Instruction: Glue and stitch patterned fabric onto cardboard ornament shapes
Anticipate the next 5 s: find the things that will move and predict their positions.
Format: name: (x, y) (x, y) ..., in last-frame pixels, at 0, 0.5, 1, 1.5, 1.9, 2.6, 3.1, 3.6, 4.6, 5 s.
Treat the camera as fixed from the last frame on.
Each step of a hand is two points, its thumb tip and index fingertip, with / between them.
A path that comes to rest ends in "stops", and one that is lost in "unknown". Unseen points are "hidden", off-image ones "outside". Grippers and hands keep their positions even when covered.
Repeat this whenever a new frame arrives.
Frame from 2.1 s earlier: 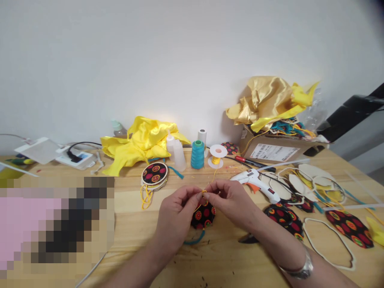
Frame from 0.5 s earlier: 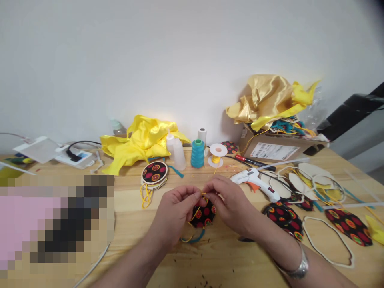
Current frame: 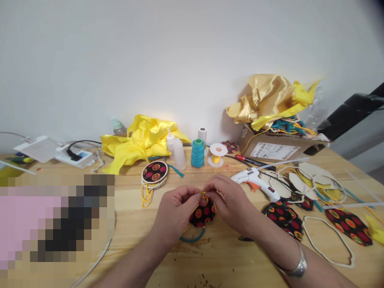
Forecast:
left hand: (203, 194)/(206, 198) (204, 194)/(207, 197) (204, 195)/(208, 197) (204, 191)/(206, 198) (206, 193)/(207, 203) (205, 193)/(207, 201) (204, 192)/(207, 201) (205, 191)/(206, 186) (203, 193)/(206, 196) (205, 192)/(206, 197)

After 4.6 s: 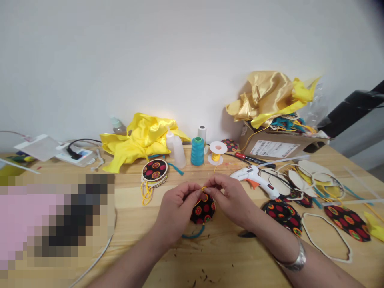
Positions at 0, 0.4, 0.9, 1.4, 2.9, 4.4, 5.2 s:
left hand: (202, 191)/(206, 193) (204, 190)/(205, 195) (205, 189)/(205, 194) (204, 188)/(204, 193) (204, 190)/(205, 193) (206, 188)/(208, 182) (205, 190)/(204, 198)

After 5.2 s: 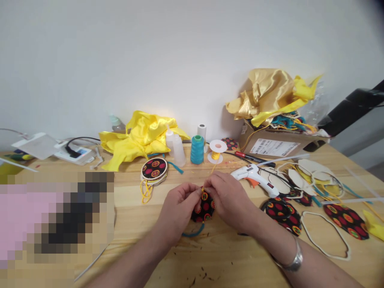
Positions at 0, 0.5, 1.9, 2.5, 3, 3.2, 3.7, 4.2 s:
left hand: (205, 189)/(204, 197) (206, 189)/(208, 183) (205, 191)/(205, 196) (205, 190)/(205, 195) (206, 190)/(208, 195) (205, 192)/(208, 199) (204, 192)/(207, 199) (207, 188)/(209, 196)

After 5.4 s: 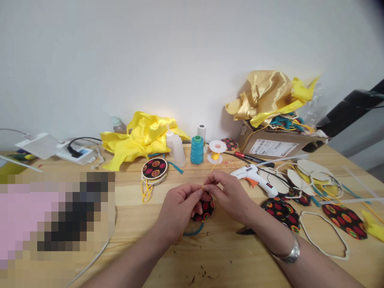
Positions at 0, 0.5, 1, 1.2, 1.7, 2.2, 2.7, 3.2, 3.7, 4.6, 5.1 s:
left hand: (205, 190)/(210, 195) (204, 187)/(209, 192) (203, 186)/(205, 181) (206, 189)/(205, 183) (201, 186)/(204, 186) (203, 188)/(202, 195) (204, 190)/(203, 198) (203, 187)/(206, 194) (200, 190)/(202, 194) (200, 192)/(203, 196) (200, 195)/(204, 197)
right hand: (207, 185)/(207, 190) (211, 178)/(212, 184) (212, 177)/(213, 183) (212, 178)/(211, 183) (211, 180)/(211, 185) (211, 179)/(212, 185) (211, 178)/(212, 185) (211, 179)/(212, 184) (211, 179)/(212, 185) (213, 175)/(214, 181) (215, 174)/(216, 181)

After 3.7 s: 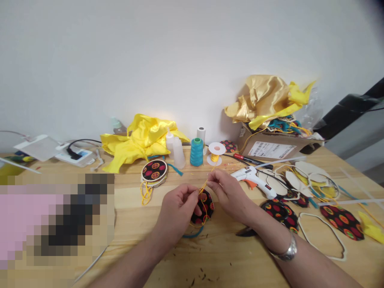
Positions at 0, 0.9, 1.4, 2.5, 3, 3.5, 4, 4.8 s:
yellow cord: (202, 190) (204, 188) (205, 187) (203, 195) (202, 194) (205, 189) (215, 176) (211, 176)
left hand: (200, 192)/(202, 196) (199, 194)/(202, 198) (200, 197)/(204, 199) (202, 192)/(207, 190) (202, 192)/(208, 194) (205, 192)/(209, 193) (199, 188)/(204, 189) (199, 189)/(206, 192)
right hand: (210, 181)/(212, 187) (212, 177)/(214, 183) (214, 176)/(216, 183) (207, 186)/(209, 193) (207, 185)/(208, 191) (211, 182)/(212, 187) (233, 162)/(233, 167) (232, 160)/(234, 166)

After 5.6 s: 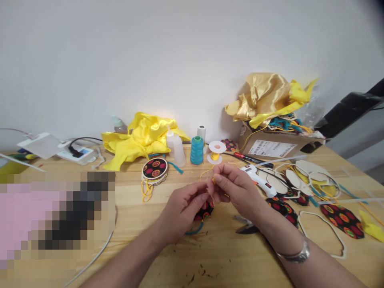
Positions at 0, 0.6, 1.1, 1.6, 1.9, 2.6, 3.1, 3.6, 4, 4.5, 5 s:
yellow cord: (211, 181) (206, 187) (196, 188) (193, 180) (196, 183) (206, 187) (200, 188) (207, 196) (210, 201) (204, 192) (198, 195)
black and red patterned fabric ornament: (203, 206) (203, 206) (203, 206) (203, 206) (203, 206) (203, 206) (203, 206) (203, 206) (203, 206) (200, 190) (197, 189)
left hand: (209, 194)/(217, 191) (207, 188)/(215, 214) (202, 184)/(205, 188) (199, 181)/(201, 189) (203, 184)/(201, 201) (211, 204)/(215, 206) (209, 197)/(209, 210) (214, 214)/(217, 222) (220, 233)/(217, 245) (204, 184)/(206, 176) (208, 189)/(208, 195)
right hand: (212, 175)/(216, 181) (213, 182)/(212, 188) (202, 226)/(196, 234) (188, 226)/(193, 226) (198, 187)/(199, 200) (217, 163)/(223, 174) (196, 192)/(207, 214) (204, 179)/(212, 187) (207, 175)/(220, 185) (202, 185)/(209, 195) (202, 181)/(208, 190)

